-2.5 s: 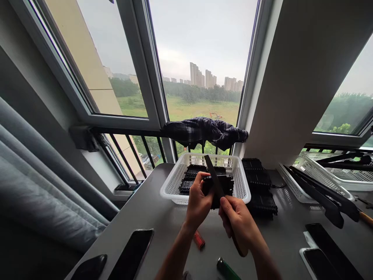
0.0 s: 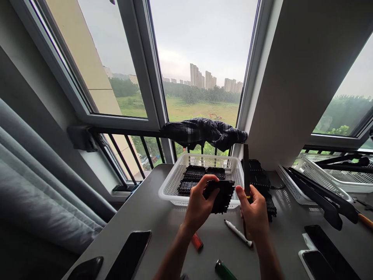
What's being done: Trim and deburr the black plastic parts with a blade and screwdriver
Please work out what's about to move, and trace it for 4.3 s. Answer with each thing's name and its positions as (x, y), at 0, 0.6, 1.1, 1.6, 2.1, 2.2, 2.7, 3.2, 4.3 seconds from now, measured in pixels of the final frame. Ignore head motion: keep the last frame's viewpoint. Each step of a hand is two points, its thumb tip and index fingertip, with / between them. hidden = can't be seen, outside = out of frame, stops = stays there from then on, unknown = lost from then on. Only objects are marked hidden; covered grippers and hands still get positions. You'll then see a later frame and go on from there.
black plastic plate: (220, 196) (222, 202) (214, 187) (224, 194) (220, 188) (222, 189) (220, 188) (222, 191) (218, 188)
flat metal file with yellow-black handle: (247, 189) (246, 191) (242, 194) (251, 189) (243, 193) (239, 195) (252, 189) (236, 194) (246, 190)
left hand: (220, 189)/(219, 183) (222, 190)/(219, 188) (206, 179)/(193, 185) (221, 187)/(216, 182) (216, 182)/(211, 178) (218, 184)/(213, 179) (214, 181)/(210, 176) (218, 183)/(213, 178) (214, 181)/(209, 176)
right hand: (237, 188)/(241, 199) (234, 189)/(240, 199) (230, 192)/(235, 193) (241, 188)/(242, 187) (242, 190)/(244, 201) (237, 191)/(241, 201) (250, 185)/(256, 197) (235, 191)/(243, 201) (244, 187)/(250, 199)

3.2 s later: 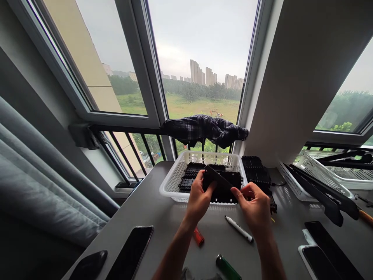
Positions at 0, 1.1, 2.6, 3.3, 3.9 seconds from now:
flat metal file with yellow-black handle: (236, 191) (247, 187) (243, 188) (240, 191) (254, 184)
right hand: (235, 188)/(243, 197) (245, 184)/(251, 196) (240, 185)/(248, 198) (237, 188)/(245, 199) (251, 181)/(255, 187)

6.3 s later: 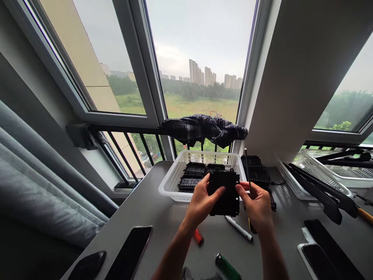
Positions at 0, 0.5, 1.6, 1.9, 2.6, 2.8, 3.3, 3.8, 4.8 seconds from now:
black plastic plate: (224, 194) (218, 189) (216, 187) (218, 189) (216, 188) (217, 189) (218, 189) (220, 194) (224, 196)
flat metal file with yellow-black handle: (249, 187) (229, 195) (238, 190) (233, 194) (241, 190) (234, 191) (234, 193) (248, 186) (249, 186)
left hand: (226, 186)/(222, 180) (218, 182)/(210, 178) (217, 181)/(209, 177) (218, 181)/(210, 177) (217, 181)/(209, 177) (218, 182)/(210, 178) (219, 183)/(212, 178) (221, 185)/(214, 171) (223, 189)/(221, 182)
right hand: (237, 186)/(235, 185) (225, 190)/(228, 203) (234, 185)/(234, 199) (229, 188)/(230, 202) (236, 185)/(236, 199) (231, 188)/(232, 201) (230, 188)/(232, 202) (240, 182)/(241, 191) (241, 183)/(241, 189)

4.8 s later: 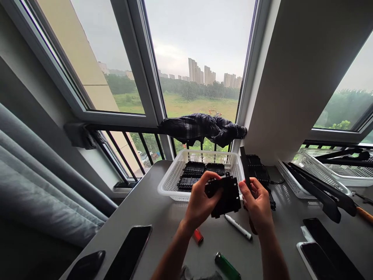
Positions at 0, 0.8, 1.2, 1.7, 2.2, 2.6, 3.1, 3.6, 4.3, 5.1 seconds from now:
black plastic plate: (223, 195) (225, 177) (229, 177) (226, 182) (217, 173) (219, 173) (220, 174) (214, 171) (219, 174) (211, 176)
flat metal file with yellow-black handle: (248, 185) (256, 190) (259, 190) (252, 184) (234, 193) (232, 195) (233, 194) (234, 194) (235, 195) (240, 193)
left hand: (222, 189)/(220, 181) (216, 180)/(207, 172) (211, 181)/(214, 172) (219, 178)/(217, 174) (207, 172)/(208, 165) (209, 173)/(210, 168) (210, 174)/(209, 168) (209, 174)/(204, 167) (201, 171)/(204, 168) (201, 171)/(197, 166)
right hand: (240, 183)/(240, 188) (242, 184)/(244, 172) (242, 184)/(246, 176) (245, 180)/(245, 190) (229, 191)/(241, 209) (226, 191)/(236, 208) (227, 191)/(235, 208) (228, 191)/(236, 208) (229, 192)/(239, 208) (236, 192)/(245, 208)

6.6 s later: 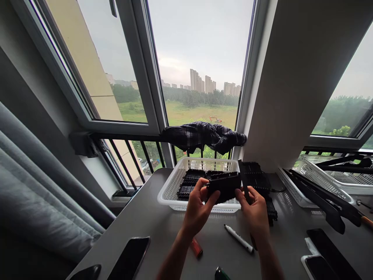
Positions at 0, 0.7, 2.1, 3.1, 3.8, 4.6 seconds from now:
black plastic plate: (224, 187) (229, 187) (212, 197) (211, 197) (211, 197) (218, 200)
flat metal file with yellow-black handle: (247, 195) (241, 200) (240, 206) (241, 208) (254, 199) (245, 201)
left hand: (220, 192)/(211, 189) (229, 205)/(228, 202) (211, 194)/(195, 180) (214, 197)/(197, 183) (212, 194)/(192, 182) (215, 197)/(197, 193)
right hand: (235, 190)/(236, 193) (233, 195)/(226, 191) (235, 203)/(240, 215) (235, 206)/(242, 221) (243, 198)/(251, 212) (235, 198)/(233, 198)

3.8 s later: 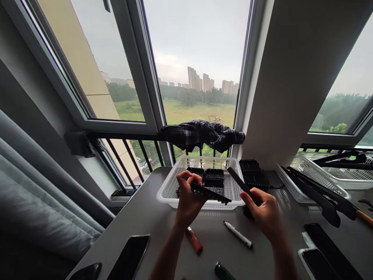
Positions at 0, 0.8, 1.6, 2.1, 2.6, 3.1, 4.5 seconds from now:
black plastic plate: (210, 194) (217, 197) (219, 193) (218, 193) (218, 195) (221, 197) (216, 220)
flat metal file with yellow-black handle: (252, 195) (243, 197) (252, 194) (241, 204) (247, 204) (244, 205) (266, 221)
left hand: (211, 191)/(191, 179) (214, 194)/(196, 190) (219, 193)/(214, 180) (211, 193)/(211, 191) (211, 194)/(212, 192) (213, 195)/(215, 195) (212, 225)/(210, 222)
right hand: (242, 195)/(249, 208) (233, 195)/(232, 195) (238, 192)/(239, 187) (234, 202)/(251, 215) (239, 201)/(248, 214) (239, 202)/(249, 215) (256, 218)/(265, 231)

